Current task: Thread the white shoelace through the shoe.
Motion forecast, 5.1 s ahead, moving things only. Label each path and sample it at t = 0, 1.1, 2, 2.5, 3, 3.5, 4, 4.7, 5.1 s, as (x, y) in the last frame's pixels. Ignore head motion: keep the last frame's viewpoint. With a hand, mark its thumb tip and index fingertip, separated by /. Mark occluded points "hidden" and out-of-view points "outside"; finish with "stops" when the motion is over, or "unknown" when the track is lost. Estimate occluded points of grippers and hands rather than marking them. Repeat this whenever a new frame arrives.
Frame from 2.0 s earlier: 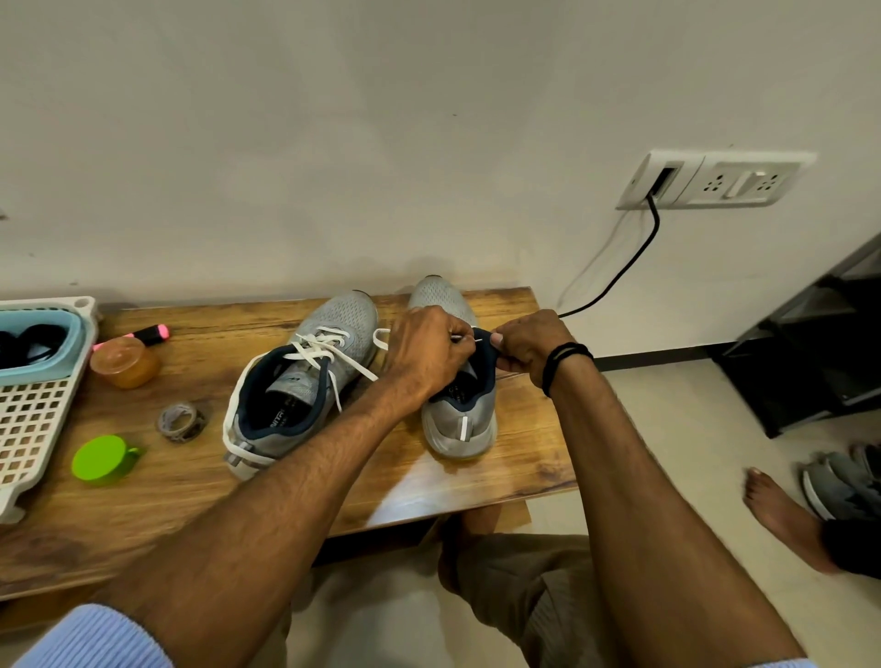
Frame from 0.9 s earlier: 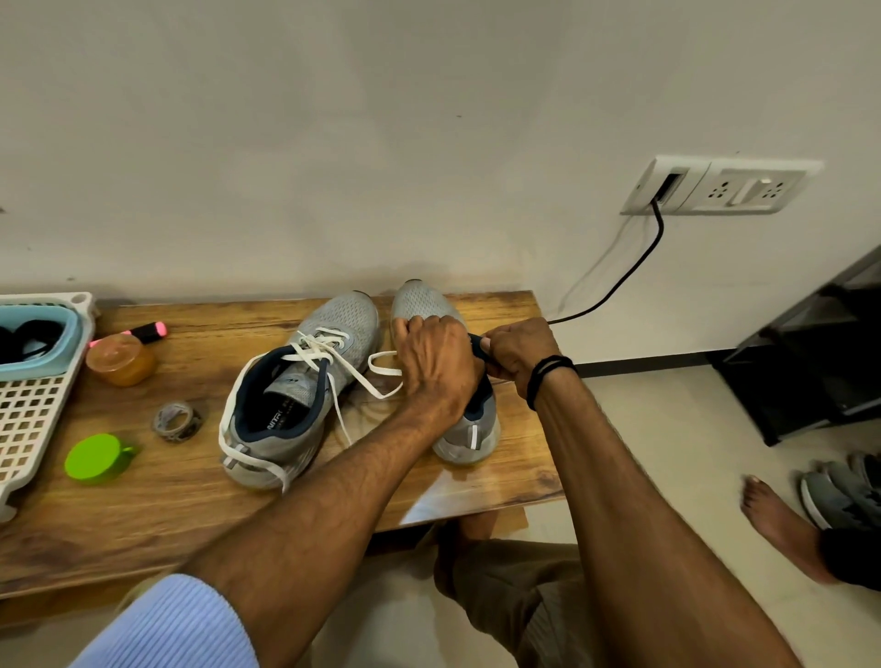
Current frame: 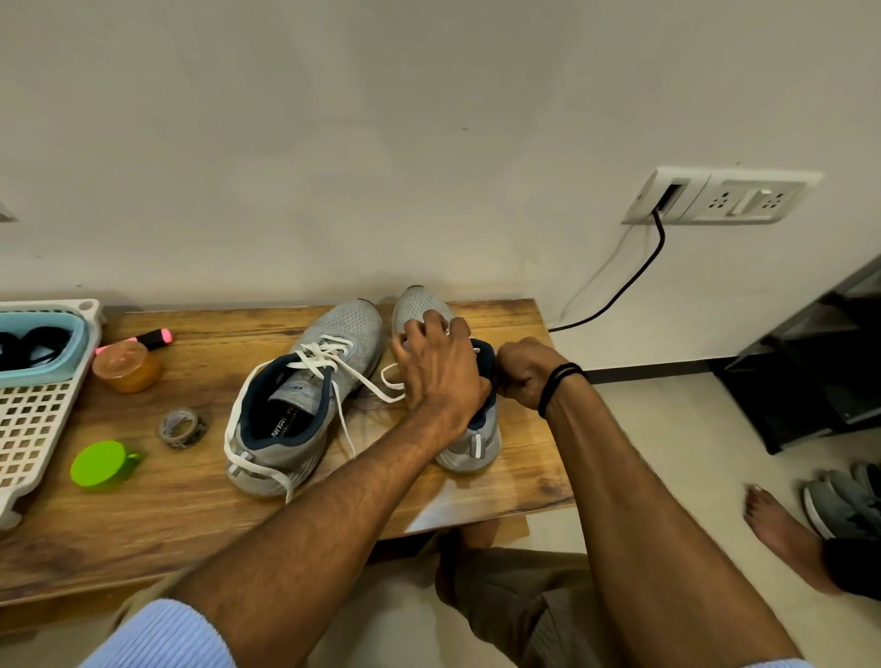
white shoelace: (394, 377) (458, 343) (454, 343) (459, 343) (465, 340) (468, 324) (476, 322) stops
left hand: (475, 371)/(458, 332) (436, 379)/(410, 321) (448, 376)/(387, 348) (437, 322)/(401, 341) (439, 207)/(438, 237) (458, 245)/(458, 223) (499, 238)/(498, 230) (496, 226)/(497, 227) (496, 220)/(503, 223)
right hand: (497, 367)/(486, 357) (542, 349)/(542, 356) (482, 380)/(491, 372) (498, 312)/(502, 329) (497, 275)/(499, 283) (501, 246)/(496, 235) (502, 247)/(504, 245) (459, 407)/(483, 393) (483, 370)/(491, 359)

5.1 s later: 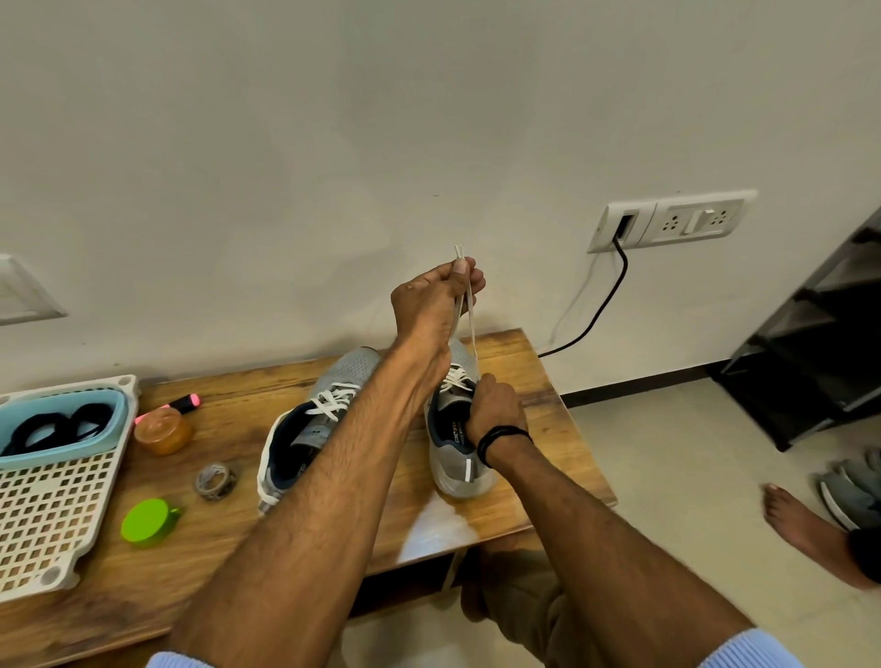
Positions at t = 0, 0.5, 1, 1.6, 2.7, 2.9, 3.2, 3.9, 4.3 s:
grey sneaker: (457, 417) (448, 416) (450, 416) (440, 413) (435, 413) (434, 414) (442, 415) (452, 409) (452, 409)
white shoelace: (464, 355) (461, 348) (460, 353) (451, 350) (433, 343) (431, 346) (443, 350) (445, 331) (451, 337)
left hand: (468, 270)/(474, 272) (463, 271)/(469, 272) (466, 266)/(467, 266) (455, 262)/(451, 254) (418, 242)/(418, 223) (410, 234)/(410, 228) (432, 243)/(430, 246) (450, 248)/(447, 246) (458, 249)/(456, 245)
right hand: (477, 397)/(484, 387) (442, 390)/(441, 385) (429, 399)/(438, 378) (426, 395)/(434, 380) (431, 401)/(431, 381) (428, 400)/(429, 382) (433, 399)/(438, 383) (448, 357)/(444, 355) (459, 263)/(460, 263)

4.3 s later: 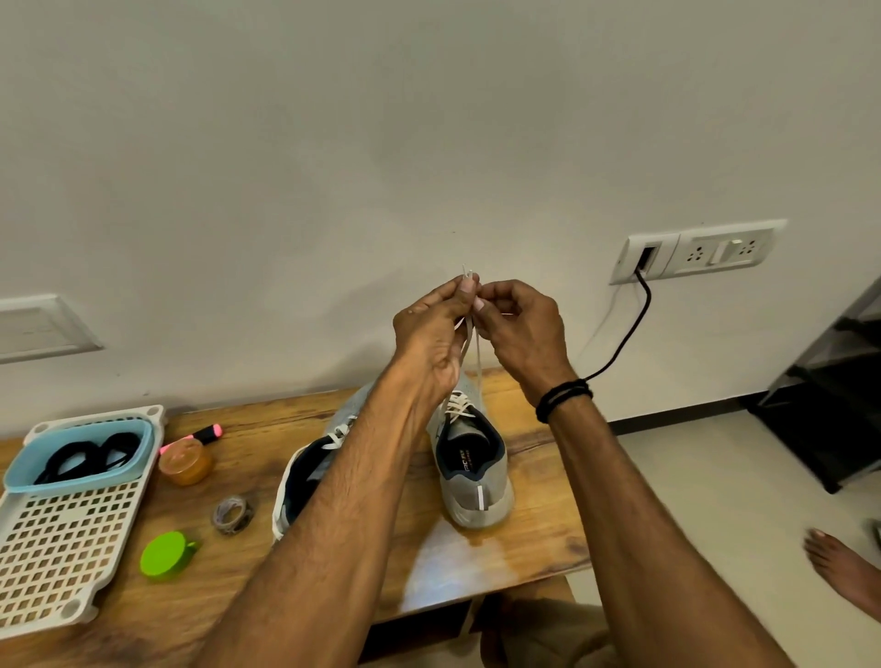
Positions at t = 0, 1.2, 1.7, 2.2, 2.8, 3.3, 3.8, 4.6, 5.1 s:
white shoelace: (468, 375) (485, 375) (481, 378) (481, 363) (480, 358) (478, 358) (477, 369) (464, 399) (459, 389)
left hand: (475, 288)/(473, 283) (490, 298)/(490, 287) (492, 300)/(454, 280) (520, 427)/(460, 383) (502, 437)/(479, 401) (510, 445)/(466, 391) (465, 430)/(447, 406) (420, 366)/(431, 375) (467, 373)/(481, 401)
right hand: (476, 301)/(477, 301) (504, 291)/(500, 286) (497, 292)/(494, 288) (497, 278)/(489, 284) (491, 267)/(488, 272) (488, 265)/(484, 269) (492, 269)/(487, 273) (522, 297)/(521, 298) (491, 366)/(485, 351)

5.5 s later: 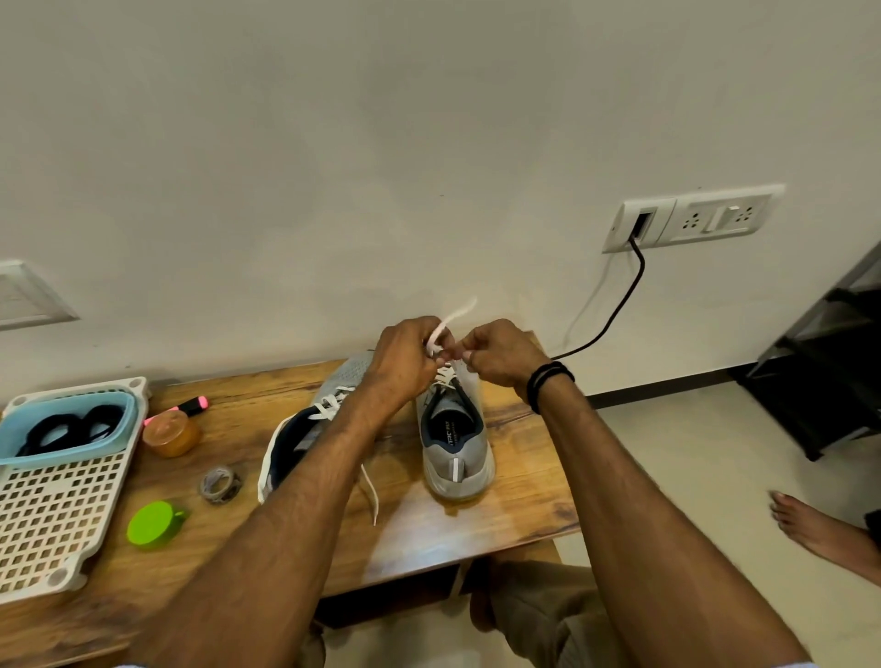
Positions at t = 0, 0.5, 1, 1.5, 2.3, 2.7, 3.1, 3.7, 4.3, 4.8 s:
white shoelace: (445, 355) (442, 357) (442, 363) (443, 359) (444, 378) (443, 380) (445, 374) stops
left hand: (440, 358)/(450, 349) (451, 347)/(422, 348) (454, 353)/(426, 351) (437, 342)/(425, 337) (433, 388)/(426, 380) (419, 384)/(410, 383) (419, 361)/(443, 364) (442, 363)/(445, 355) (451, 366)/(443, 357) (454, 360)/(447, 357)
right hand: (464, 353)/(458, 352) (454, 343)/(439, 345) (462, 353)/(444, 351) (465, 346)/(460, 334) (478, 380)/(488, 383) (491, 383)/(494, 381) (466, 346)/(451, 355) (455, 361)/(446, 358) (453, 377)/(453, 372) (448, 370)/(451, 361)

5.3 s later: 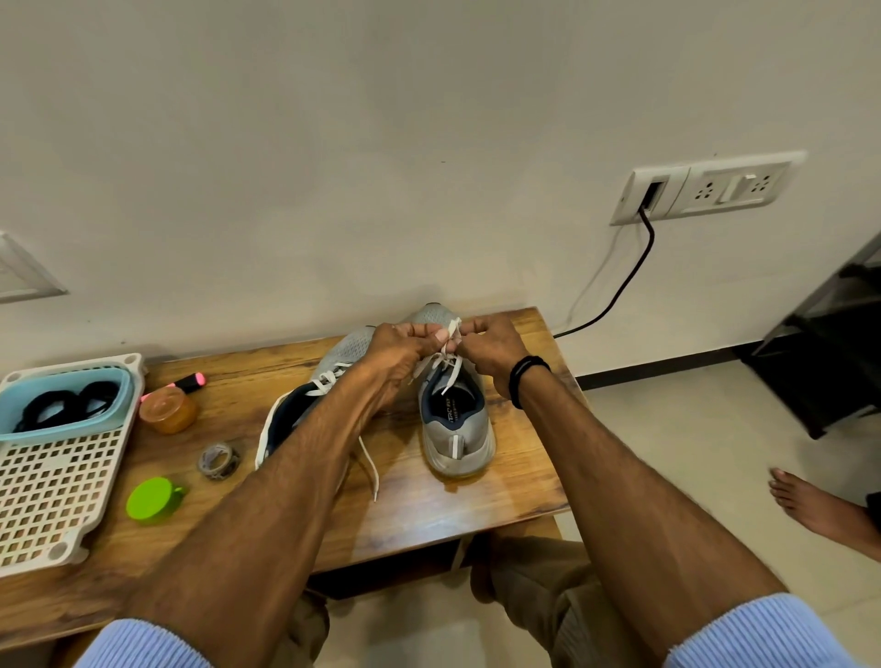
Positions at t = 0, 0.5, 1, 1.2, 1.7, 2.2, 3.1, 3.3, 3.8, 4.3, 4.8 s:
grey sneaker: (311, 405) (311, 405) (311, 405) (311, 405) (311, 405) (311, 405) (311, 405) (311, 405) (302, 434) (304, 435) (315, 441)
white shoelace: (328, 380) (328, 380) (328, 380) (328, 380) (328, 380) (328, 380) (328, 380) (328, 380) (309, 393) (299, 397) (285, 387)
left hand: (446, 339)/(443, 337) (452, 343)/(438, 338) (443, 328)/(437, 337) (442, 333)/(433, 339) (444, 335)/(445, 338) (444, 337)/(442, 342) (336, 347)/(343, 336) (305, 401)/(306, 371) (294, 428)/(297, 429) (273, 419)/(271, 430) (263, 354)/(301, 322)
right hand: (447, 351)/(450, 350) (447, 355)/(439, 346) (449, 329)/(443, 340) (446, 333)/(454, 321) (442, 349)/(447, 351) (438, 352)/(452, 350) (505, 319)/(496, 318) (441, 324)/(431, 317) (348, 401)/(363, 369) (343, 402)/(368, 407) (351, 335)/(357, 340)

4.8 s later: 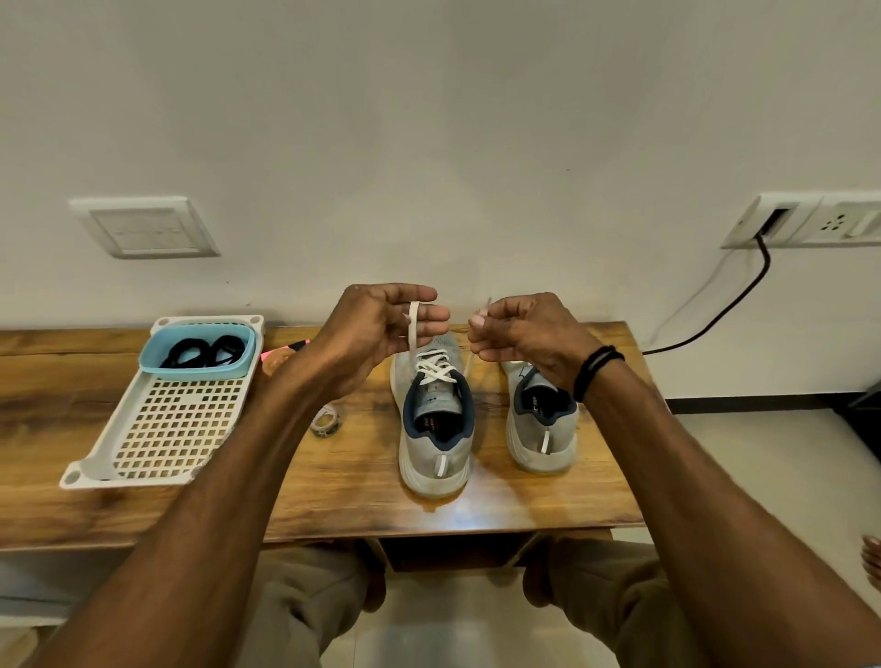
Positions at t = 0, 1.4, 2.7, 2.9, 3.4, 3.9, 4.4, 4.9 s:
white shoelace: (434, 358) (438, 364) (433, 366) (432, 364) (435, 366) (436, 376) stops
left hand: (399, 328)/(432, 303) (412, 356)/(412, 351) (347, 346)/(357, 354) (370, 342)/(316, 332) (418, 397)/(412, 366) (409, 396)/(413, 371) (411, 395)/(409, 370) (405, 400)/(409, 365)
right hand: (474, 322)/(474, 327) (459, 380)/(477, 362) (456, 369)/(464, 371) (447, 377)/(461, 367) (472, 369)/(470, 374) (439, 370)/(455, 376) (449, 374)/(444, 378) (454, 371)/(458, 380)

